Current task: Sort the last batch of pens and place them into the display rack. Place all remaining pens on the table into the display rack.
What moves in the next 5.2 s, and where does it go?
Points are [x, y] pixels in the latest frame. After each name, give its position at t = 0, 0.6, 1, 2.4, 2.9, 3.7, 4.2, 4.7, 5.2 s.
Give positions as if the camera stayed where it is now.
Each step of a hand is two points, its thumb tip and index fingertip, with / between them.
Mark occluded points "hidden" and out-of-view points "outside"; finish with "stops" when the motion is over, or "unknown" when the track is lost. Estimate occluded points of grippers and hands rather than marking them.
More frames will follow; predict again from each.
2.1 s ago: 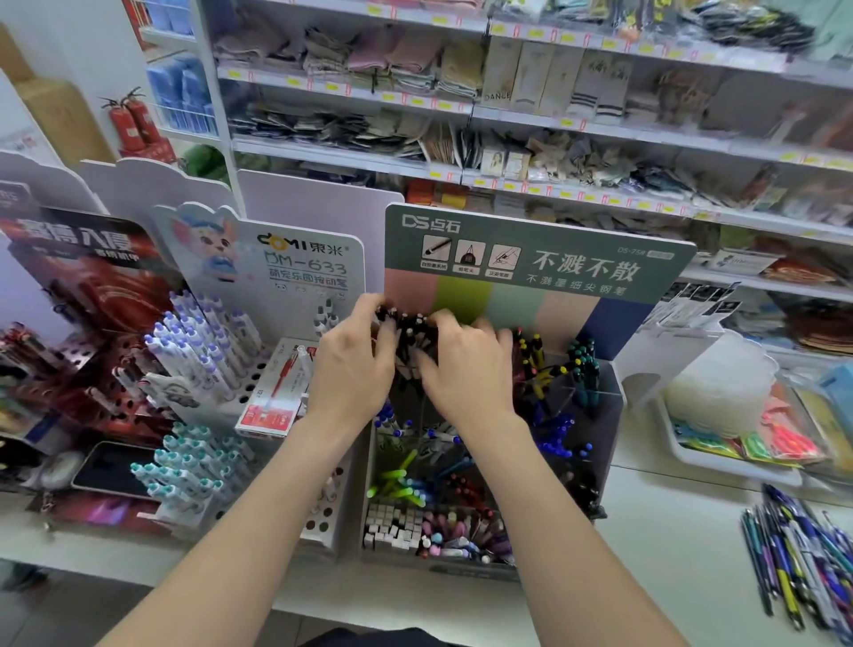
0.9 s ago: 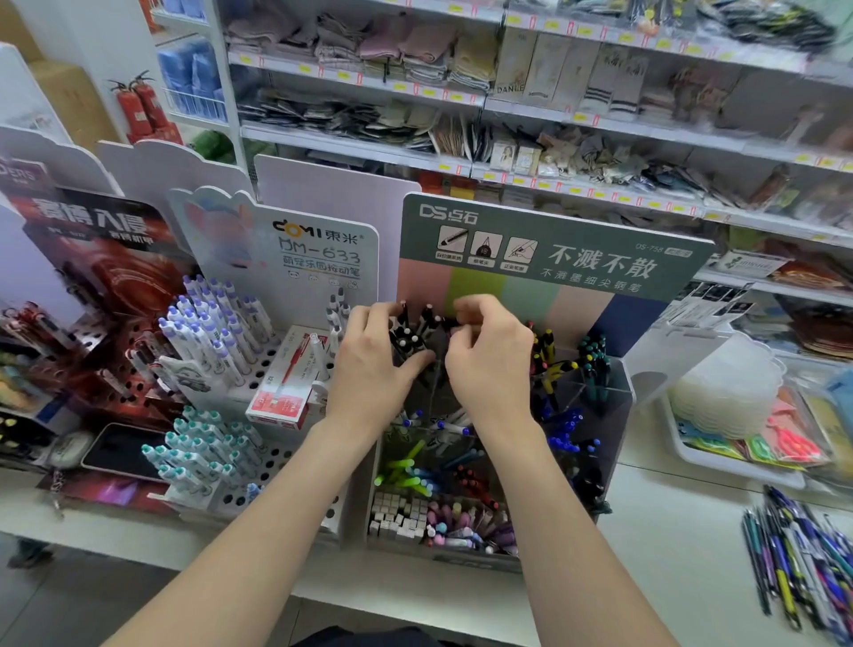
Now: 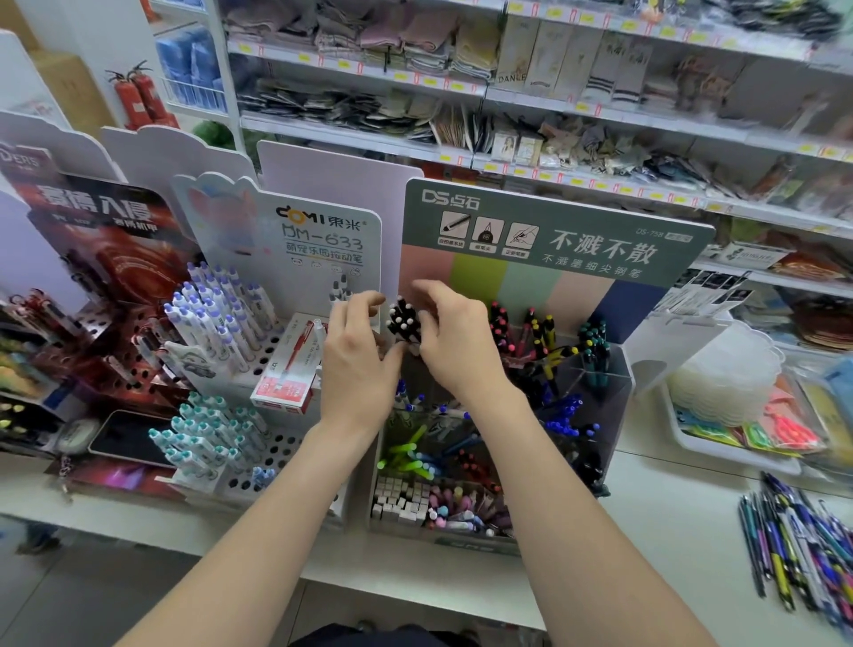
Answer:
bunch of assorted pens: hidden hidden hidden [729, 524] [715, 547] [793, 517] [811, 507] [759, 489] [623, 464]
white pens with blue clips: hidden hidden hidden hidden [719, 562] [817, 518] [814, 479] [753, 465] [638, 460]
left hand: [396, 343]/[382, 303] [626, 466]/[635, 467] [786, 562]/[780, 553] [697, 538]/[696, 535] [679, 537]/[675, 528] [737, 508]/[767, 530] outside/[824, 515] [771, 452]/[778, 476] [664, 470]/[649, 464]
right hand: [434, 313]/[420, 280] [653, 476]/[637, 464] [799, 560]/[787, 546] [727, 532]/[724, 532] [713, 552]/[708, 550] [780, 501]/[795, 511] [807, 530]/[836, 463] [813, 507]/[784, 487] [674, 445]/[649, 448]

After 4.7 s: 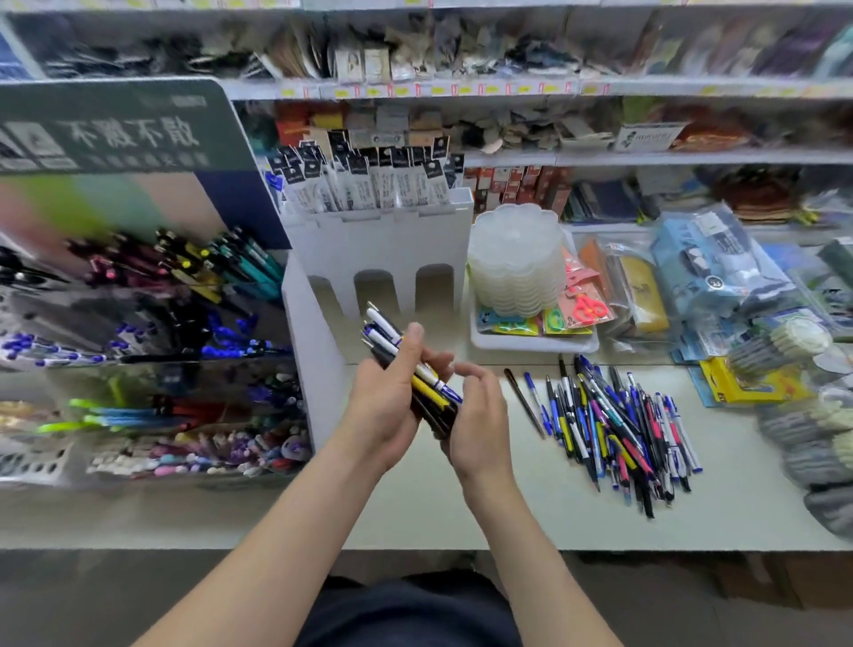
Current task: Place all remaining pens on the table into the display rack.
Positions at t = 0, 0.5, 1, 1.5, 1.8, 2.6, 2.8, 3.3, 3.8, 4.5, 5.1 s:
bunch of assorted pens: [411, 374] [221, 376] [113, 410] [59, 382] [50, 361] [53, 368] [44, 383] outside outside [50, 428] [13, 420]
white pens with blue clips: [404, 350] [266, 365] [208, 339] [114, 357] [109, 343] [126, 341] [134, 331] [81, 337] [86, 336] stops
pair of yellow and black pens: hidden hidden hidden hidden hidden hidden hidden hidden [68, 410] [115, 428] [79, 417]
teal and black pen: hidden hidden [97, 390] [66, 362] [47, 346] [53, 342] [27, 359] outside outside [41, 394] outside
purple and black pen: hidden hidden hidden hidden hidden hidden hidden hidden [9, 436] [62, 445] [43, 407]
left hand: [420, 332]/[427, 355] [252, 373]/[260, 371] [135, 391]/[159, 395] [82, 367]/[99, 388] [67, 341]/[92, 336] [73, 328]/[113, 336] [48, 347]/[88, 360] outside/[11, 366] [14, 386]/[46, 362] [60, 397]/[98, 377] [28, 379]/[43, 378]
right hand: [467, 380]/[448, 366] [265, 345]/[243, 353] [203, 364]/[199, 372] [75, 410]/[77, 405] [66, 401]/[57, 373] [70, 371]/[60, 346] [119, 355]/[117, 343] [79, 346]/[67, 328] [14, 358]/[1, 370] [67, 371]/[69, 379] [49, 417]/[52, 422]

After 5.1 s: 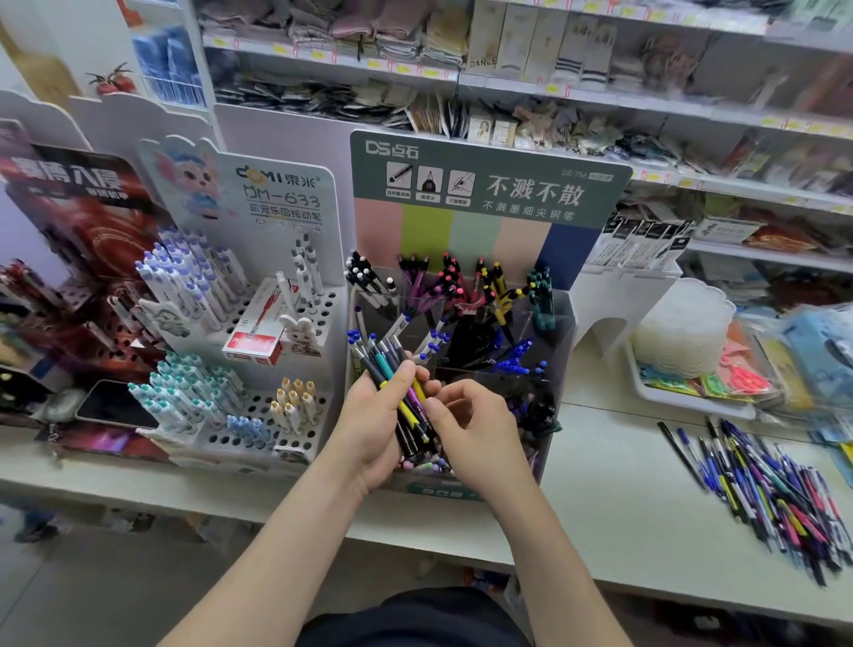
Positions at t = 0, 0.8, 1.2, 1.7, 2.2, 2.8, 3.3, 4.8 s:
bunch of assorted pens: [397, 398] [404, 387] [433, 367] [472, 332] [500, 312] [471, 316] [451, 323] [436, 338]
pair of yellow and black pens: [412, 404] [423, 384] [459, 368] [559, 320] [515, 294] [500, 286] stops
teal and black pen: [385, 368] [403, 370] [435, 350] [475, 330] [506, 306] [474, 300] [454, 304] [447, 315]
purple and black pen: [418, 391] hidden hidden hidden hidden [484, 357] [460, 363] [447, 366]
left hand: [410, 366]/[420, 367] [415, 391]/[426, 377] [447, 372]/[445, 342] [469, 349]/[468, 285] [505, 324]/[485, 265] [475, 320]/[469, 271] [455, 326]/[449, 278] [447, 339]/[453, 316]
right hand: [429, 400]/[431, 405] [425, 400]/[425, 382] [459, 387]/[456, 367] [585, 325]/[582, 318] [538, 288]/[529, 285] [541, 258]/[544, 240] [538, 300]/[536, 278] [506, 289]/[502, 271]

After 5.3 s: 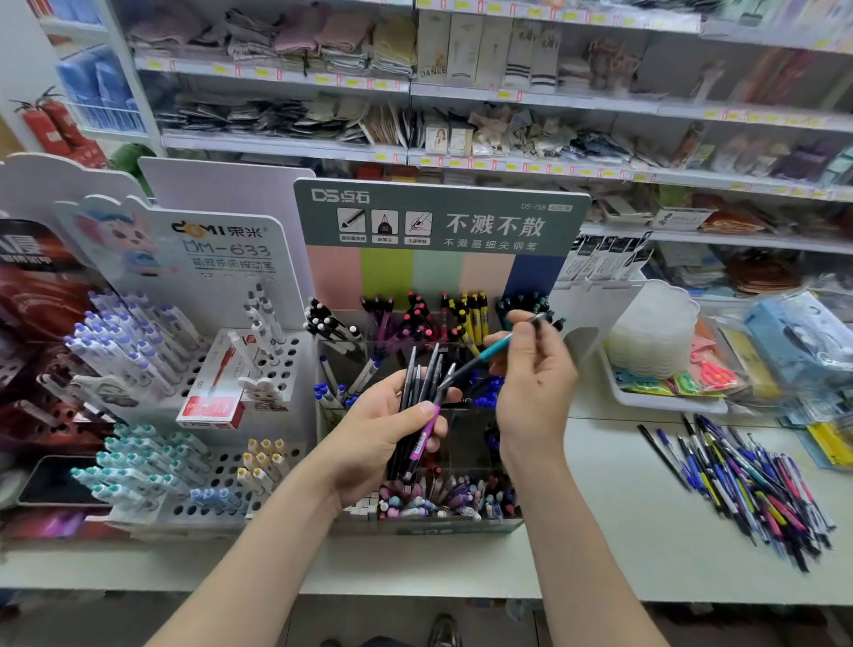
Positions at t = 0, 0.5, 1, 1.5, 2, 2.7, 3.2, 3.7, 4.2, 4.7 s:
bunch of assorted pens: [416, 407] [440, 397] [435, 398] [410, 416] [395, 409] [399, 401] [419, 404] [389, 372] [395, 362] [377, 378]
teal and black pen: [490, 351] [531, 325] [515, 322] stops
few black pens with clear caps: [411, 394] [433, 386] [427, 387] [405, 407] [405, 388] [524, 334] [481, 375] [461, 376] [447, 378] [434, 377]
purple and black pen: [426, 430] [449, 417] [445, 415] [424, 440] [418, 406] [428, 396] [435, 405] [389, 372] [394, 365] [375, 363]
left hand: [435, 409]/[447, 382] [451, 394]/[459, 371] [448, 392]/[455, 368] [431, 416]/[445, 401] [419, 423]/[420, 420] [402, 424]/[420, 419] [406, 420]/[419, 426] [388, 380]/[388, 416] [393, 373]/[411, 374] [379, 370]/[399, 377]
right hand: [528, 326]/[511, 319] [549, 318]/[559, 300] [499, 342]/[498, 328] [420, 376]/[410, 395] [423, 352]/[413, 368] [543, 314]/[514, 312] [452, 356]/[443, 381] [463, 391]/[470, 390] [468, 391]/[462, 369] [439, 381]/[437, 350]

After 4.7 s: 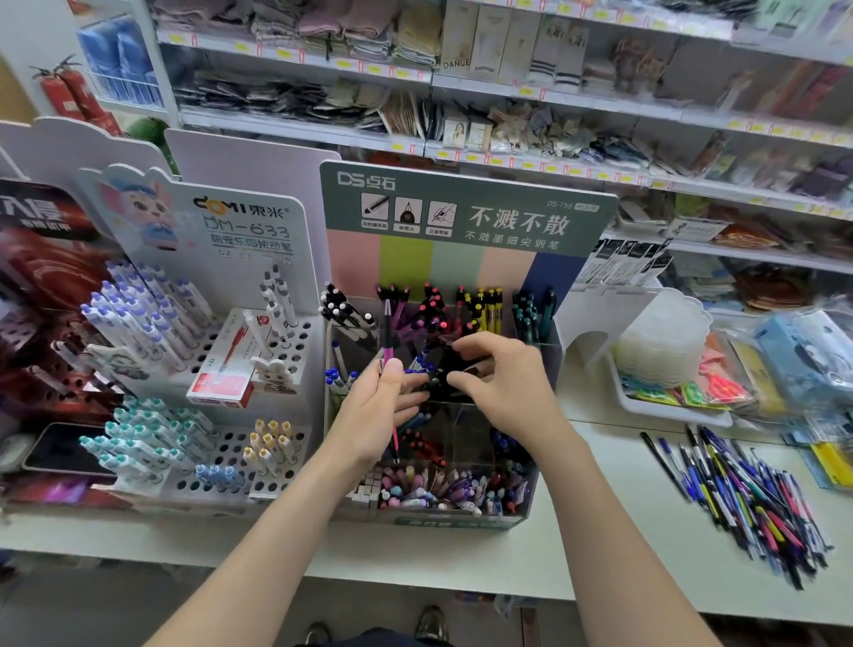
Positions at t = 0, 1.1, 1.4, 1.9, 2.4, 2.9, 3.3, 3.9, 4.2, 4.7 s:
purple and black pen: [388, 352] [443, 345] [439, 305] [391, 298] [393, 306] [393, 306] [393, 306] [393, 306] [393, 306] hidden
pink and black pen: [395, 435] [389, 414] [364, 397] [383, 371] [468, 315] [451, 306] [440, 310] [448, 313] stops
left hand: [393, 359]/[411, 367] [410, 357]/[422, 381] [350, 348]/[365, 342] [346, 334]/[350, 330] [396, 330]/[396, 327] [406, 308]/[406, 297] [406, 323]/[413, 301] [459, 385]/[461, 380] [504, 458]/[514, 462] [661, 494]/[665, 496]
right hand: [451, 374]/[451, 344] [456, 333]/[433, 336] [449, 309]/[442, 311] [392, 300]/[393, 291] [510, 314]/[494, 308] [468, 301]/[463, 297] [461, 327]/[458, 286] [510, 367]/[483, 355] [549, 459]/[533, 442] [687, 514]/[675, 496]

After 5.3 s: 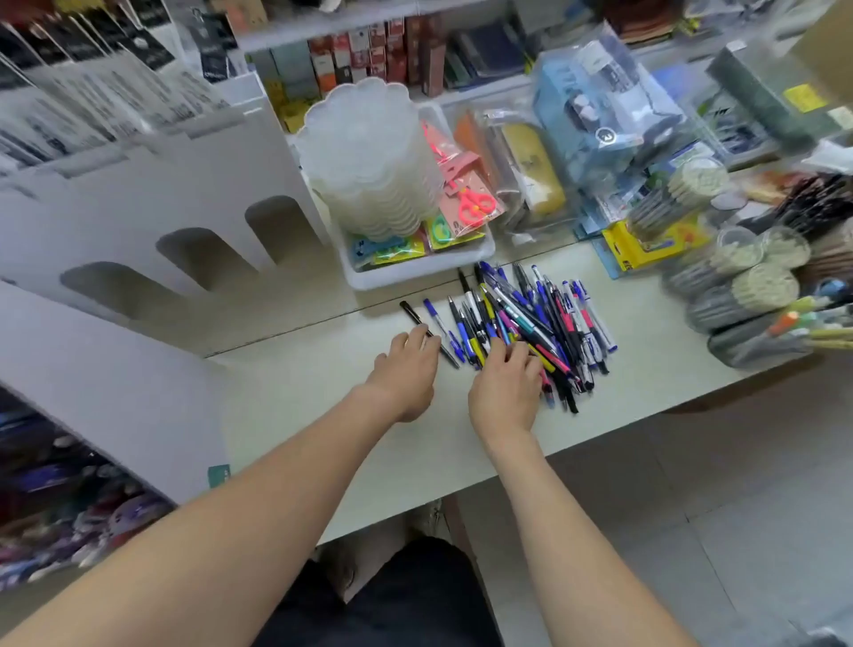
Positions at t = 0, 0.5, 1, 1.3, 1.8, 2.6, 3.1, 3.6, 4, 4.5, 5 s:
bunch of blue and black pens: [460, 334] [460, 347] [434, 355] [427, 350] [412, 373] [457, 392] [463, 318] [444, 347] [418, 355] [393, 370] [367, 336]
black and white pen: [471, 302] [471, 302] [471, 302] [471, 302] [381, 316] [392, 308] [408, 305] [395, 330] [384, 380] [285, 499] [263, 561]
left hand: [418, 377]/[432, 338] [417, 370]/[441, 334] [404, 380]/[429, 341] [381, 374]/[399, 342] [363, 381]/[366, 354] [412, 320]/[384, 348] [393, 347]/[393, 345] [385, 358]/[398, 347] [381, 345]/[427, 333] [421, 352]/[411, 365] [345, 309]/[371, 321]
right hand: [487, 379]/[497, 349] [484, 384]/[491, 343] [433, 392]/[459, 345] [399, 383]/[456, 330] [418, 396]/[420, 397] [433, 400]/[434, 401] [436, 311]/[449, 327] [424, 348]/[438, 342] [391, 354]/[391, 343] [366, 400]/[401, 302] [443, 323]/[406, 349]

